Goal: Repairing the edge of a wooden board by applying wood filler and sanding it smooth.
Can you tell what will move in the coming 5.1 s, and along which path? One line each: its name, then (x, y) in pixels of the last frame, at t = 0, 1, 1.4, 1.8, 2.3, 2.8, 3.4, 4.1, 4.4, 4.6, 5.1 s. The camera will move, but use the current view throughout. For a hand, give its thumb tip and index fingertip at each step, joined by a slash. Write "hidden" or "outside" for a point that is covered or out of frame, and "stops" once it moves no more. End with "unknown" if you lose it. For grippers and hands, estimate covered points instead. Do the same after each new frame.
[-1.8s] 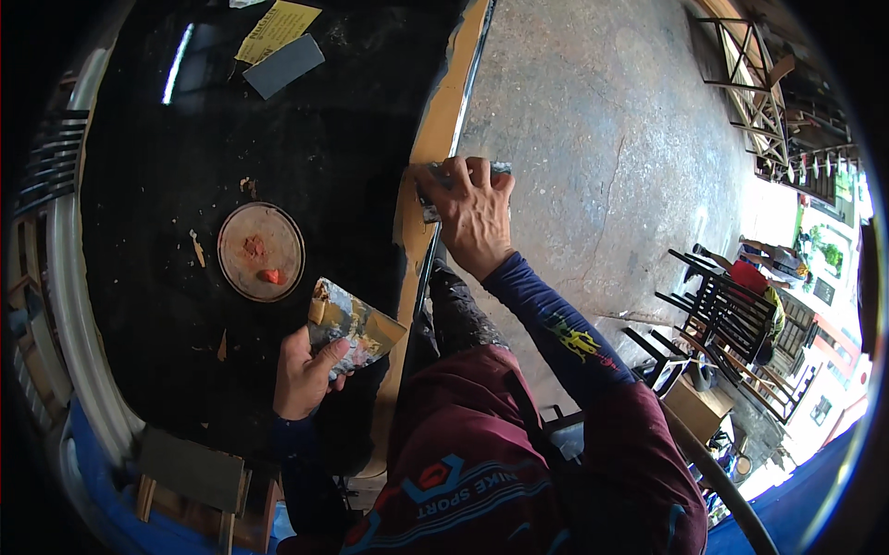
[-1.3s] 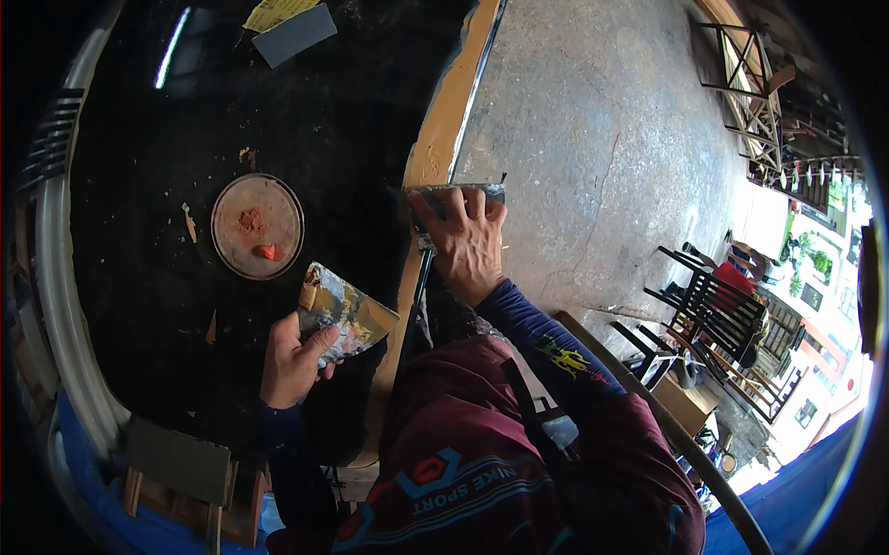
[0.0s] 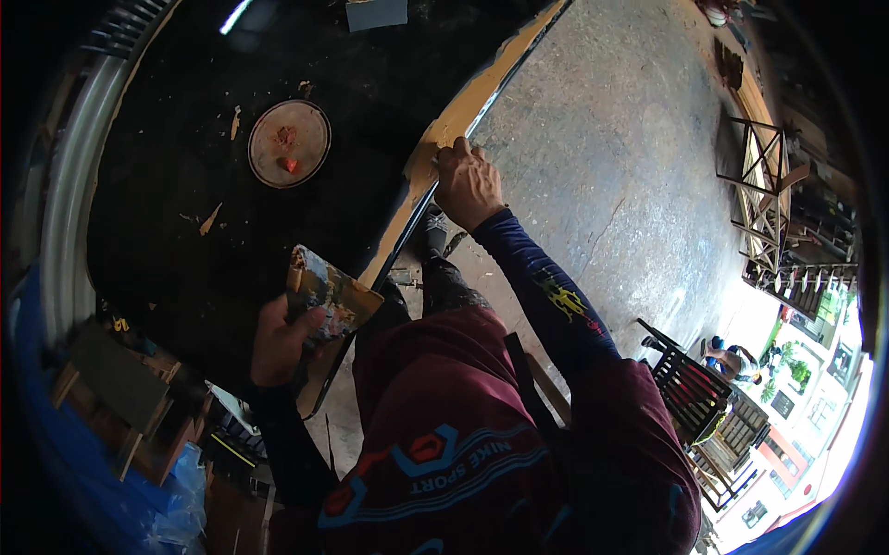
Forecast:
wide paint-stained putty knife with handle: (328, 297) (307, 253) (304, 245) (295, 254) (302, 238) (300, 245) (301, 262) (338, 284) (390, 273) (448, 285) (486, 250)
flat rectangular metal scraper blade: (456, 161) (481, 139) (474, 179) (494, 124) (501, 129) (494, 127) (475, 159) (474, 151) (482, 280) (524, 273) (534, 291)
left hand: (321, 307)/(323, 308) (297, 257)/(302, 266) (294, 256)/(295, 259) (288, 262)/(291, 264) (293, 247)/(296, 249) (291, 255)/(294, 256) (293, 273)/(293, 274) (331, 291)/(327, 291) (382, 283)/(379, 282) (442, 295)/(438, 285) (484, 263)/(467, 255)
right hand: (443, 173)/(447, 163) (480, 150)/(463, 135) (485, 188)/(456, 176) (500, 134)/(475, 124) (518, 142)/(484, 127) (507, 142)/(477, 129) (470, 169)/(456, 157) (477, 166)/(455, 157) (480, 294)/(445, 276) (519, 310)/(498, 291) (542, 304)/(515, 284)

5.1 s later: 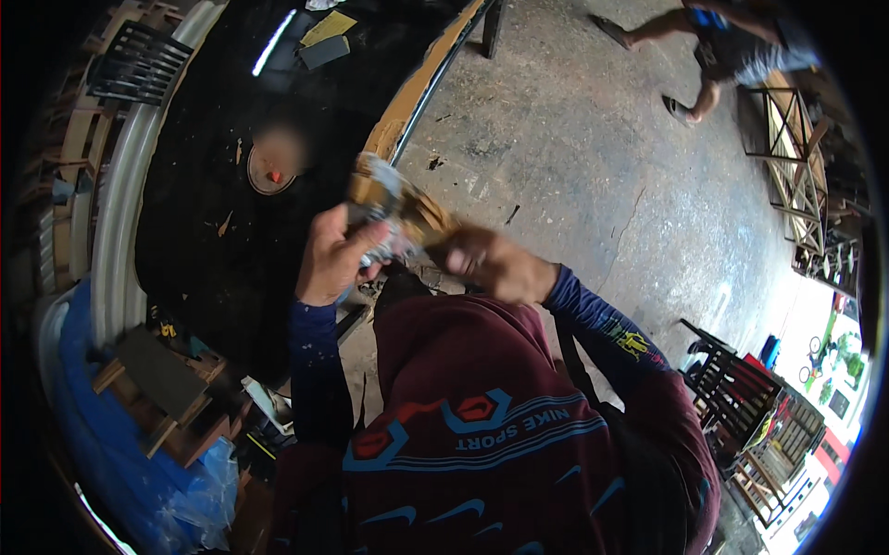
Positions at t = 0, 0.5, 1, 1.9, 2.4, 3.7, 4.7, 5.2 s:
wide paint-stained putty knife with handle: (392, 211) (318, 225) (310, 209) (303, 204) (297, 211) (306, 209) stops
flat rectangular metal scraper blade: (451, 247) (431, 145) (432, 143) (437, 130) (441, 136) (444, 130) (435, 146) (445, 131)
left hand: (382, 219)/(382, 219) (311, 229)/(317, 234) (299, 213)/(310, 214) (290, 209)/(301, 210) (285, 218)/(296, 219) (293, 216)/(303, 216) stops
right hand: (455, 256)/(437, 244) (435, 156)/(420, 140) (427, 156)/(423, 147) (443, 138)/(420, 131) (447, 139)/(429, 133) (451, 144)/(427, 135) (447, 153)/(429, 146) (442, 150)/(428, 140)

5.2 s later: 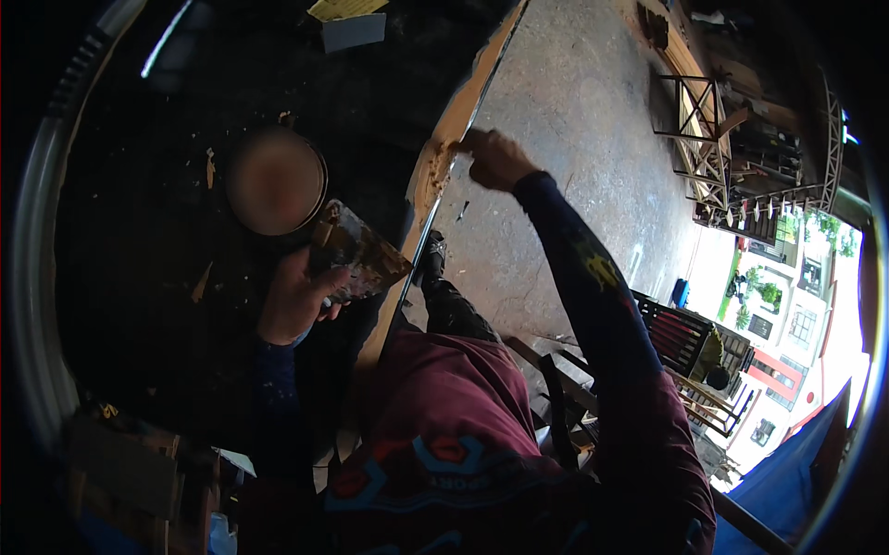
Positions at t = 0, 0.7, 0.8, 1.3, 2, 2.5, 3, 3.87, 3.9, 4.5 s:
wide paint-stained putty knife with handle: (354, 254) (385, 293) (371, 301) (369, 369) (379, 274) (347, 390) (390, 484) (318, 525) (312, 525) (292, 514)
flat rectangular metal scraper blade: (471, 147) (497, 264) (484, 242) (448, 135) (460, 260) (419, 320) (405, 475) (313, 525) (307, 525) (256, 476)
left hand: (346, 269)/(343, 266) (382, 304)/(381, 296) (369, 320)/(364, 310) (367, 378)/(365, 370) (378, 289)/(372, 286) (366, 395)/(357, 388) (402, 479)/(394, 478) (329, 521)/(321, 519) (324, 520)/(316, 518) (298, 514)/(296, 511)
right hand: (470, 168)/(447, 154) (485, 282)/(461, 276) (485, 246)/(458, 234) (440, 148)/(432, 139) (474, 274)/(445, 261) (443, 321)/(407, 321) (425, 463)/(402, 475) (323, 521)/(314, 523) (320, 518)/(311, 521) (245, 481)/(238, 476)

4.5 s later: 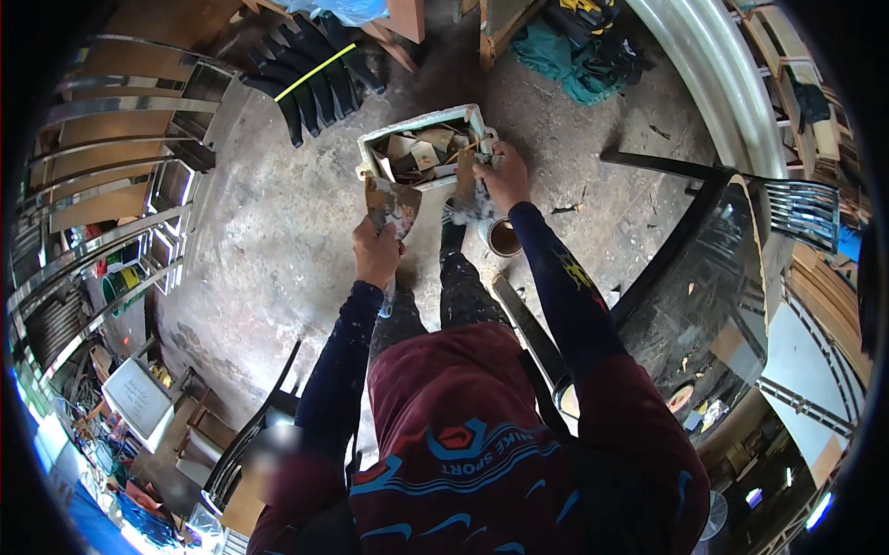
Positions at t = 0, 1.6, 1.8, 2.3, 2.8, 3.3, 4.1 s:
wide paint-stained putty knife with handle: (392, 207) (390, 202) (390, 178) (564, 261) (594, 303) (620, 352) (623, 349)
flat rectangular metal scraper blade: (471, 187) (481, 277) (509, 336) (608, 395) (640, 386) stops
gray sandpaper piece: (691, 419) (691, 419) (691, 419) (691, 419) (691, 419) (686, 394) (692, 410)
left hand: (393, 222)/(395, 217) (369, 227)/(372, 230) (386, 219)/(399, 220) (578, 330)/(580, 330) (573, 307)/(572, 292) (358, 278)/(358, 245) (362, 359)/(353, 351)
right hand: (472, 163)/(478, 153) (473, 220)/(461, 220) (521, 292)/(515, 284) (593, 358)/(596, 346) (650, 395)/(655, 391) (687, 385)/(692, 388) (690, 408)/(694, 395)

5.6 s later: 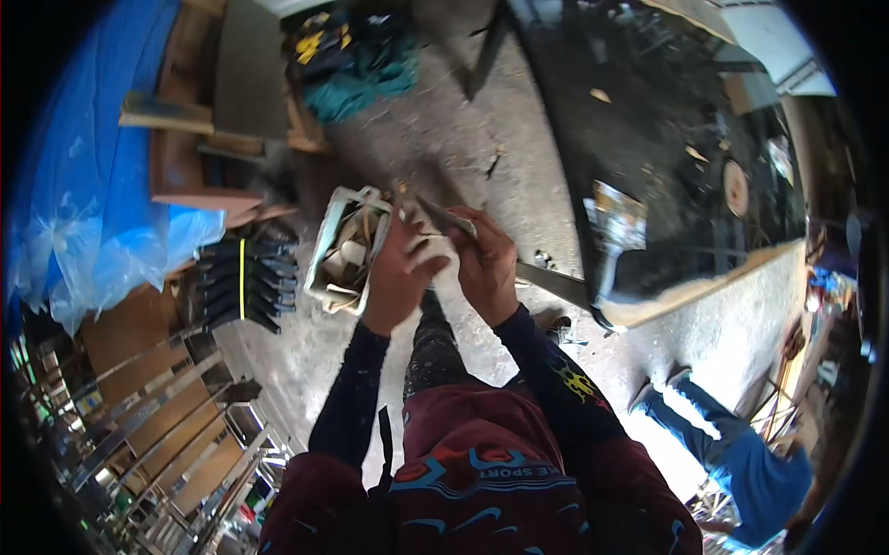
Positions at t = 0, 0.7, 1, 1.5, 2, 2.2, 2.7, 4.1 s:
gray sandpaper piece: (444, 219) (733, 340) (742, 319) (739, 271) stops
left hand: (444, 259)/(398, 203) (707, 326)/(703, 319) (702, 276)/(693, 270) (665, 144)/(653, 120) (671, 147)/(660, 122) (668, 146)/(655, 120) stops
right hand: (457, 228)/(451, 216) (725, 320)/(712, 323) (741, 298)/(727, 303) (734, 255)/(724, 264) (735, 257)/(726, 268) (736, 260)/(725, 267) (737, 257)/(727, 263) (728, 262)/(721, 270)

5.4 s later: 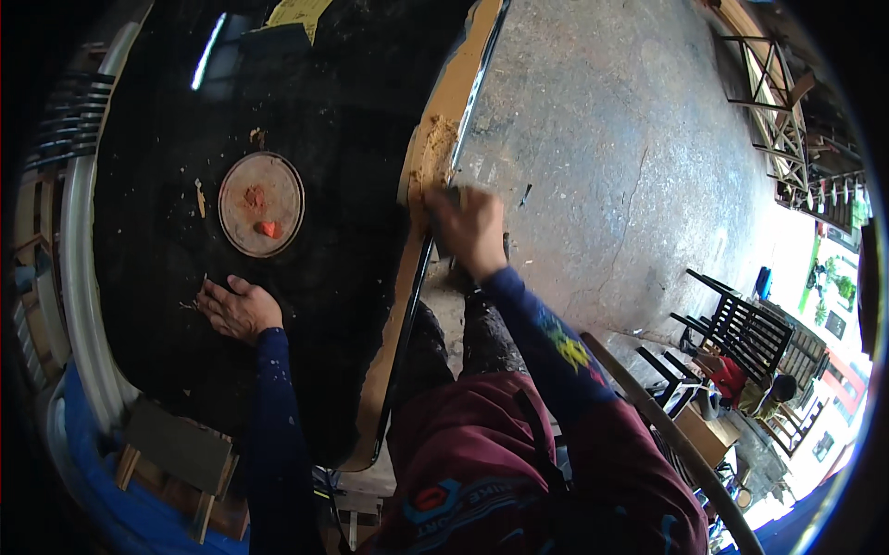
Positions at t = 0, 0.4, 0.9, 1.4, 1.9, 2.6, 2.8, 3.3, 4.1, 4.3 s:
gray sandpaper piece: (444, 222) (448, 191) (444, 213) (448, 224) (457, 156) (477, 240) (467, 257) (465, 155) (476, 148) (482, 167)
right hand: (429, 190)/(445, 190) (427, 172)/(437, 184) (431, 183)/(446, 195) (434, 201)/(448, 205) (443, 154)/(453, 151) (476, 252)/(466, 255) (466, 259)/(462, 265) (449, 126)/(469, 129) (452, 132)/(468, 145) (457, 149)/(478, 147)

